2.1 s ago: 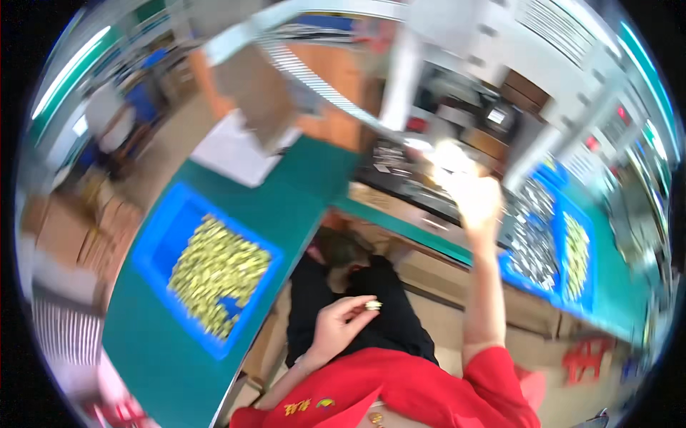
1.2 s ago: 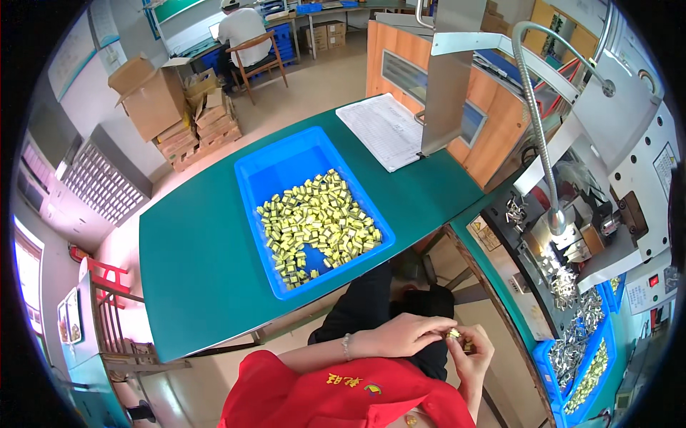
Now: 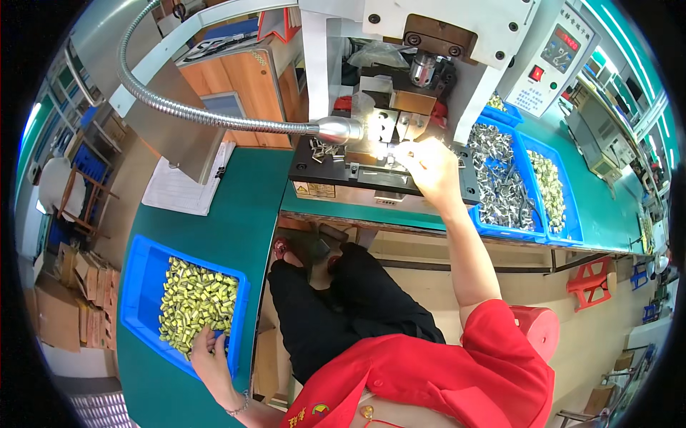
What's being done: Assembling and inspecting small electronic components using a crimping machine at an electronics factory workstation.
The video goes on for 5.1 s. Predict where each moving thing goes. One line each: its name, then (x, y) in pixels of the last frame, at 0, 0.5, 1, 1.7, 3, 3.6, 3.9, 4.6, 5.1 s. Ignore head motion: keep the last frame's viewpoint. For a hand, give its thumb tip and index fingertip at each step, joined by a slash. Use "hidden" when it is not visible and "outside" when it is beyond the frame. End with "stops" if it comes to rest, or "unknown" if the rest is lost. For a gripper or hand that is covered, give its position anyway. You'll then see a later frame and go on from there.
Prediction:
small yellow-taped transformer: (390, 154) (392, 152) (399, 152) (480, 225) (480, 183) hidden hidden (395, 288) (391, 293)
left hand: (221, 340)/(207, 327) (220, 340)/(208, 331) (222, 337)/(210, 327) (218, 336)/(211, 332) (213, 337)/(206, 332) (220, 334)/(210, 328) (218, 335)/(205, 332) (345, 307)/(349, 291) (343, 307)/(349, 291)
right hand: (404, 155)/(401, 150) (401, 157)/(400, 152) (409, 166)/(412, 157) (460, 214)/(462, 211) (464, 181)/(470, 173) (461, 218)/(459, 207) (395, 278)/(376, 271) (384, 301)/(378, 283) (370, 302)/(369, 285)

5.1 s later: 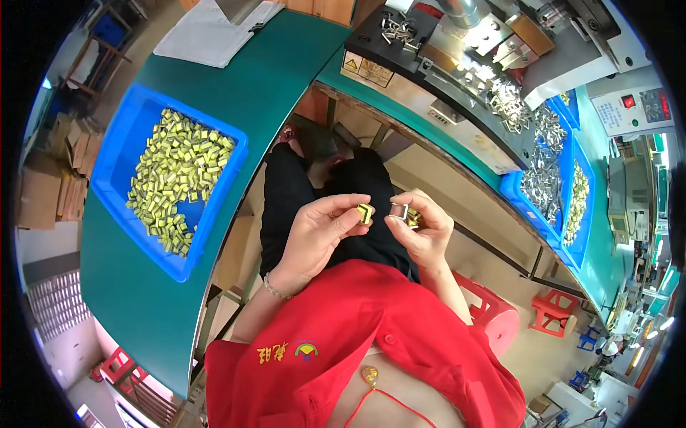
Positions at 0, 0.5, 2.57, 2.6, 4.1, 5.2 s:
small yellow-taped transformer: (366, 214) (364, 215) (384, 225) (385, 222) (375, 208) (471, 74)
U-shaped metal clip: (399, 211) (385, 214) hidden hidden hidden hidden
left hand: (352, 213)/(364, 197) (354, 217)/(362, 201) (378, 231)/(383, 214) (380, 232)/(384, 215) (367, 221)/(366, 185) (177, 214)/(165, 193)
right hand: (384, 219)/(391, 198) (384, 225)/(382, 199) (400, 222)/(378, 220) (401, 221)/(379, 220) (375, 222)/(376, 197) (481, 80)/(484, 77)

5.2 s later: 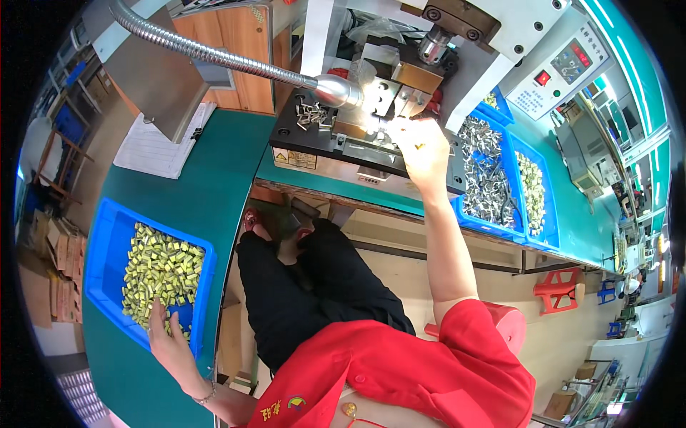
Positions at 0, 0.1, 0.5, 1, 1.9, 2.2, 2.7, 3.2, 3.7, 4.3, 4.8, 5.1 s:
small yellow-taped transformer: hidden hidden (428, 173) (416, 239) hidden hidden hidden hidden hidden hidden hidden hidden
small yellow-taped transformer: hidden hidden hidden hidden hidden hidden hidden hidden hidden hidden (262, 306) (324, 293)
U-shaped metal clip: hidden hidden hidden hidden hidden hidden hidden hidden (446, 166) (417, 207) (386, 248) (359, 277)
left hand: (171, 317)/(156, 300) (174, 319)/(160, 304) (185, 316)/(176, 304) (186, 315)/(179, 305) (176, 311)/(173, 303) (193, 313)/(187, 305) (192, 320)/(182, 306) (177, 320)/(173, 308) (179, 316)/(175, 304) (177, 323)/(172, 313) (255, 313)/(252, 298) (315, 293)/(320, 279)
right hand: (394, 133)/(396, 128) (392, 133)/(397, 125) (401, 164)/(410, 151) (395, 230)/(395, 222) (549, 211)/(551, 205) (543, 207)/(545, 204) (532, 178)/(533, 172) (482, 186)/(484, 178) (448, 170)/(451, 166) (453, 178)/(457, 164) (389, 257)/(385, 238) (349, 289)/(348, 265)

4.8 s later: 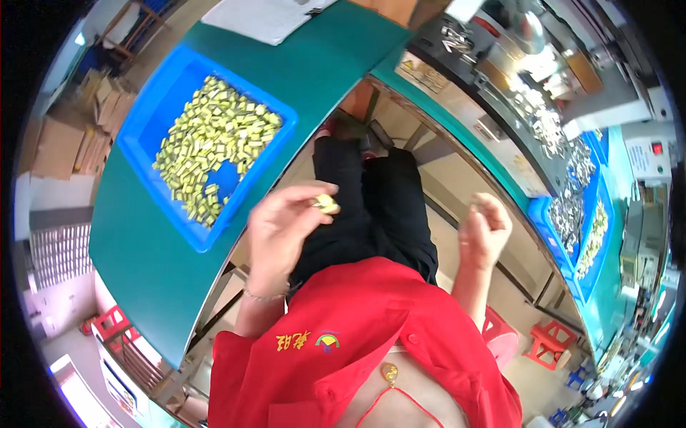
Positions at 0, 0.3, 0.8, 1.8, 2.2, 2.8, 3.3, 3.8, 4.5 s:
small yellow-taped transformer: (326, 203) (396, 218) (410, 212) (409, 217) (410, 220) (418, 226) (408, 223) (412, 226) (404, 226)
U-shaped metal clip: (473, 203) (438, 219) (437, 220) (424, 220) (422, 223) (428, 226) (416, 225) hidden hidden
left hand: (314, 208)/(319, 190) (388, 214)/(397, 201) (398, 207)/(411, 198) (400, 225)/(409, 203) (400, 228)/(411, 207) (413, 235)/(421, 217) (405, 233)/(413, 214) (411, 235)/(416, 220) (403, 234)/(409, 218)
right hand: (470, 213)/(476, 193) (422, 226)/(434, 201) (424, 227)/(436, 205) (424, 230)/(425, 207) (423, 231)/(421, 209) (426, 234)/(421, 216) (426, 226)/(410, 218) (427, 224)/(405, 221) (529, 139)/(539, 131)

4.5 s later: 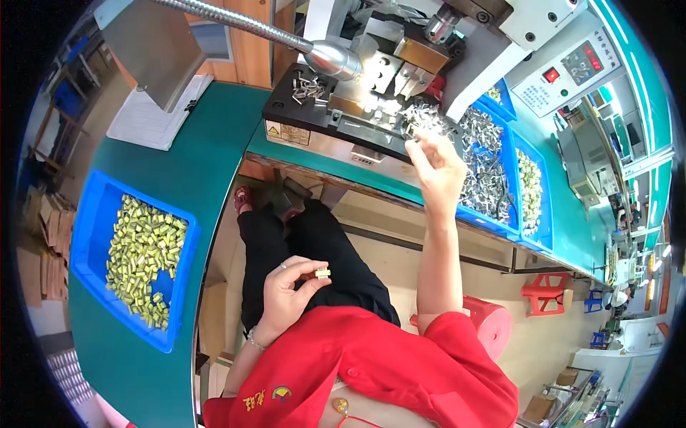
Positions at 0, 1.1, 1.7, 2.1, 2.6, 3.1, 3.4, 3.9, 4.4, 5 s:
small yellow-taped transformer: (323, 274) (327, 262) (326, 270) (328, 260) (319, 260) (390, 112) (382, 108) (388, 108) (390, 226) hidden
left hand: (325, 280)/(324, 265) (315, 274)/(319, 250) (316, 270)/(317, 262) (312, 273)/(315, 259) (314, 274)/(316, 262) (151, 284)/(139, 270) (153, 293)/(140, 280) (155, 291)/(139, 277) (156, 287)/(139, 274) (159, 282)/(148, 277)
right hand: (407, 146)/(415, 134) (329, 271)/(325, 252) (330, 275)/(325, 260) (330, 268)/(329, 254) (322, 266)/(321, 252) (392, 119)/(397, 110) (390, 115)/(393, 107) (393, 123)/(401, 111) (371, 212)/(374, 203) (490, 208)/(494, 203)

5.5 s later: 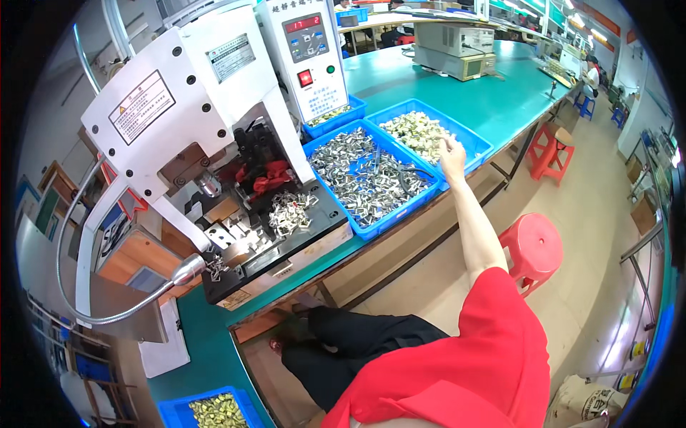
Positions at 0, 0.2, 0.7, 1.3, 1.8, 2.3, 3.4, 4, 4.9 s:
small yellow-taped transformer: hidden hidden hidden hidden hidden hidden (289, 372) (318, 352) (324, 352)
U-shaped metal clip: hidden hidden hidden hidden hidden hidden (331, 328) (334, 339) (328, 344)
left hand: outside (248, 427)/(239, 427) outside outside outside outside (286, 383)/(273, 372) (317, 361)/(310, 345) (320, 361)/(315, 347)
right hand: (443, 138)/(439, 135) (441, 143)/(439, 141) (414, 147)/(410, 143) (302, 195)/(289, 194) (284, 195)/(279, 192) (282, 190)/(275, 189) (338, 339)/(317, 325) (337, 349)/(322, 337) (335, 350)/(318, 339)

